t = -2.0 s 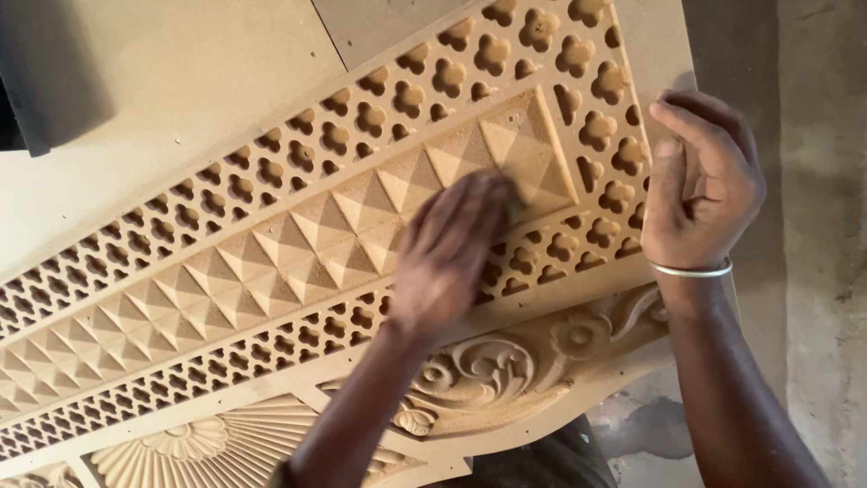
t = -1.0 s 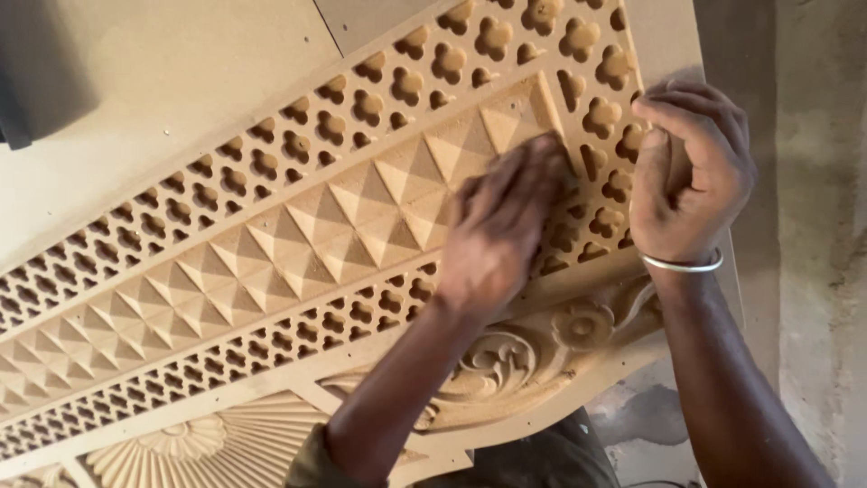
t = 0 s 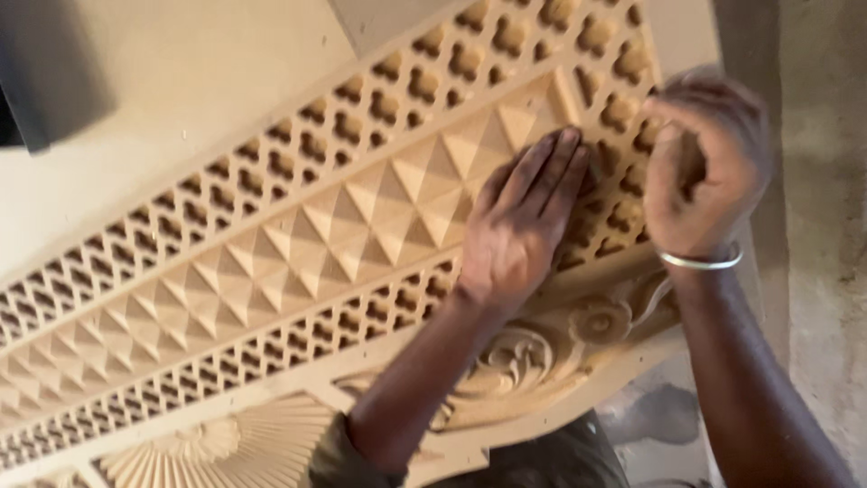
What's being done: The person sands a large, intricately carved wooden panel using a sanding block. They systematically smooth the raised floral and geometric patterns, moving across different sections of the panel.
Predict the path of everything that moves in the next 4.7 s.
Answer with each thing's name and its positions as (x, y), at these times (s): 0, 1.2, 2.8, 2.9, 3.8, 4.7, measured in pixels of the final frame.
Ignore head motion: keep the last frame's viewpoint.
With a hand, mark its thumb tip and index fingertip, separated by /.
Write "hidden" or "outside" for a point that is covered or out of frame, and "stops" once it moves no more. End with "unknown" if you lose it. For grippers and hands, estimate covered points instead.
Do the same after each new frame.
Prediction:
small green-edged sanding block: (580, 160) (416, 222) (340, 257) (361, 248) (207, 318) (162, 340)
left hand: (521, 204)/(545, 175) (409, 236)/(424, 202) (311, 307)/(336, 254) (355, 288)/(367, 251) (220, 348)/(202, 310) (175, 370)/(183, 348)
right hand: (676, 124)/(660, 108) (654, 133)/(636, 121) unknown

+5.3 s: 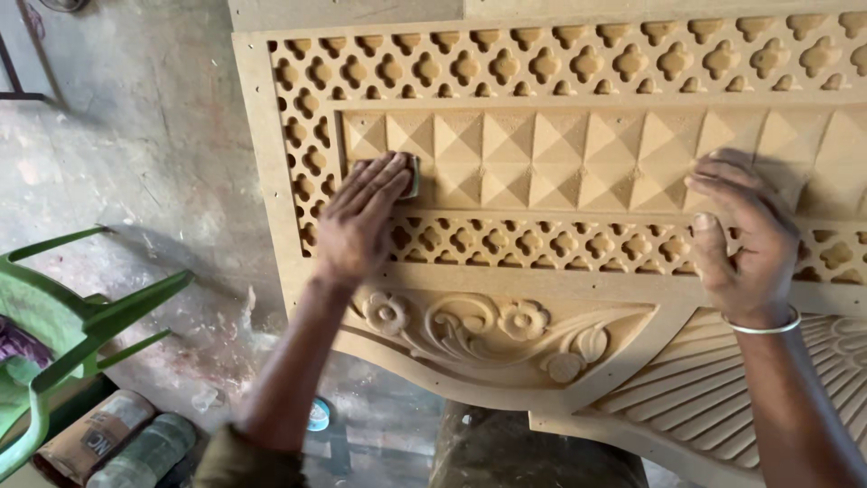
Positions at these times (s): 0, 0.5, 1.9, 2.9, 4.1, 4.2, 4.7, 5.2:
small green-edged sanding block: (401, 176) (495, 184) (490, 194) (485, 196) (673, 148) (672, 149) (546, 143) (455, 153)
left hand: (410, 189)/(438, 174) (479, 189)/(513, 163) (456, 230)/(429, 178) (445, 229)/(430, 174) (512, 227)/(462, 166) (507, 223)/(459, 166) (498, 226)/(464, 173) (489, 222)/(460, 172)
right hand: (712, 213)/(709, 185) (678, 201)/(672, 175) (524, 193)/(489, 188) (507, 214)/(483, 201) (700, 165)/(659, 149) (694, 150)/(647, 141) (588, 154)/(528, 141) (514, 171)/(470, 155)

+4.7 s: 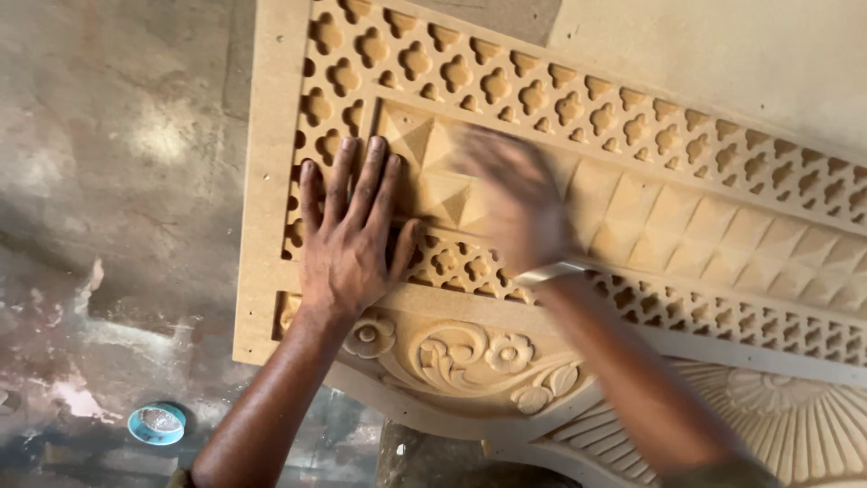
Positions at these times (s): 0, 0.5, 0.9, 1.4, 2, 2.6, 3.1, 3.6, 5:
small green-edged sanding block: (477, 152) (385, 134) (425, 153) (432, 140) (507, 172) (464, 168) (506, 180) (467, 137) (491, 126)
left hand: (410, 223)/(386, 159) (401, 217)/(382, 156) (399, 214)/(382, 159) (405, 217)/(385, 160) (395, 217)/(377, 161) (404, 217)/(370, 148) (421, 203)/(384, 126) (450, 186)/(431, 105) (457, 154)/(451, 87)
right hand: (509, 174)/(462, 144) (439, 171)/(402, 140) (452, 160)/(423, 150) (453, 156)/(418, 136) (510, 180)/(471, 152) (488, 183)/(450, 166) (543, 217)/(514, 192) (515, 185)/(493, 153) (522, 159)/(514, 128)

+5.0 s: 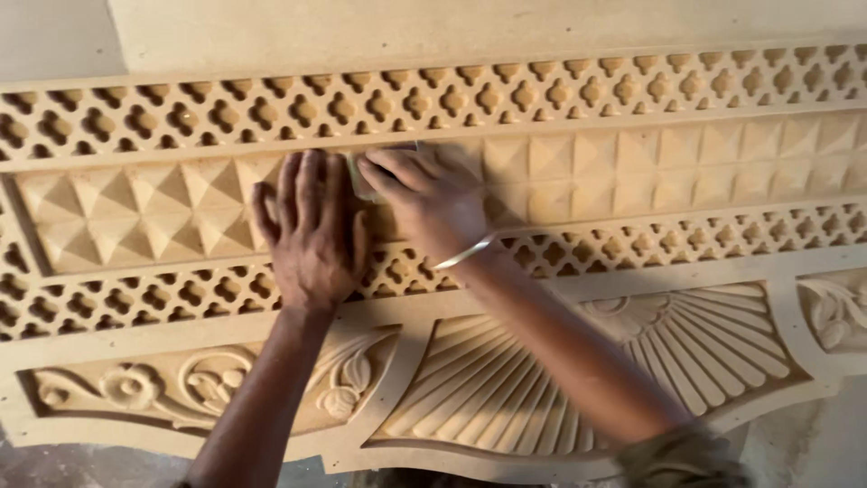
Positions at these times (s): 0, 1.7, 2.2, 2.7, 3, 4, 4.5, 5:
small green-edged sanding block: (379, 171) (684, 120) (592, 139) (567, 125) (730, 105) (680, 110) (628, 124) (577, 122)
left hand: (360, 209)/(327, 155) (472, 210)/(435, 145) (516, 186)/(499, 113) (489, 183)/(482, 115) (478, 187)/(467, 122) (514, 180)/(490, 125) (504, 183)/(484, 126) (498, 176)/(479, 121)
right hand: (422, 186)/(399, 164) (680, 119)/(660, 112) (592, 157)/(586, 130) (596, 142)/(594, 114) (702, 120)/(693, 98) (649, 128)/(650, 105) (627, 131)/(635, 97) (606, 144)/(595, 116)

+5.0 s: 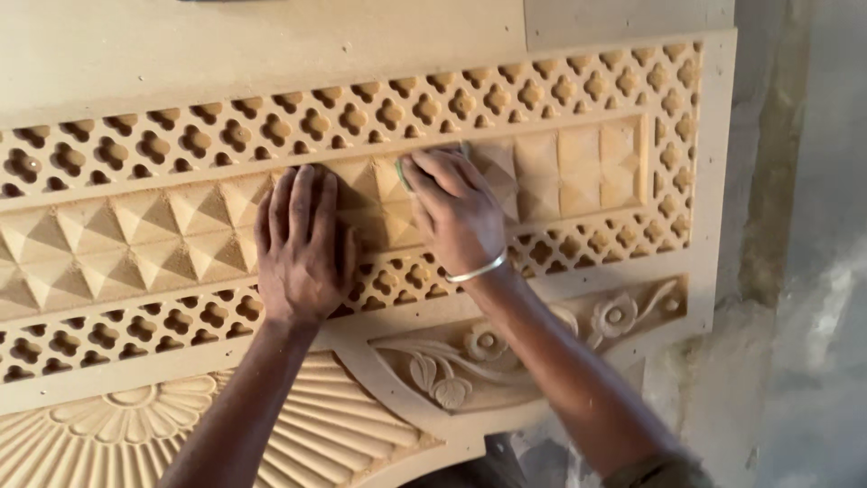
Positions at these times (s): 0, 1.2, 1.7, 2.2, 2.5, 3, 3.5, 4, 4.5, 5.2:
small green-edged sanding block: (425, 167) (584, 132) (648, 111) (626, 113) (633, 109) (612, 105) (635, 105) (626, 102) (592, 120) (520, 125)
left hand: (349, 224)/(320, 170) (502, 214)/(502, 144) (625, 137)/(654, 111) (610, 126)/(642, 93) (600, 125)/(632, 96) (593, 131)/(620, 101) (615, 120)/(637, 92) (607, 123)/(634, 93) (570, 154)/(588, 124) (520, 166)/(521, 146)
right hand: (459, 186)/(438, 162) (553, 159)/(564, 124) (742, 107)/(741, 87) (757, 99)/(755, 80) (746, 103)/(740, 87) (749, 96)/(741, 84) (745, 93)/(736, 80) (744, 92)/(732, 86) (722, 105)/(710, 90) (729, 101)/(715, 87)

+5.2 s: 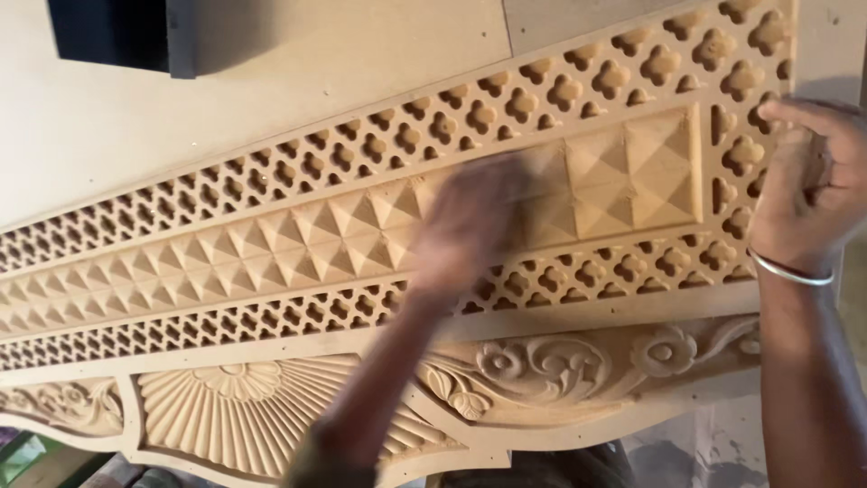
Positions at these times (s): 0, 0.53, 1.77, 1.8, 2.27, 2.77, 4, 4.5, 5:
small green-edged sanding block: (504, 179) (387, 205) (284, 248) (323, 246) (277, 283) (421, 283) (338, 294) (358, 304) (377, 320)
left hand: (505, 221)/(505, 200) (429, 248)/(417, 221) (283, 273)/(294, 255) (307, 266)/(318, 243) (267, 302)/(271, 282) (395, 331)/(395, 286) (309, 323)/(297, 286) (312, 353)/(275, 316) (295, 371)/(270, 341)
right hand: (792, 130)/(773, 110) (728, 161)/(715, 144) (634, 221)/(623, 215) (630, 221)/(621, 214) (494, 298)/(489, 285) (434, 286)/(417, 262) (378, 303)/(351, 291) (355, 315)/(334, 304) (357, 322)/(350, 316)

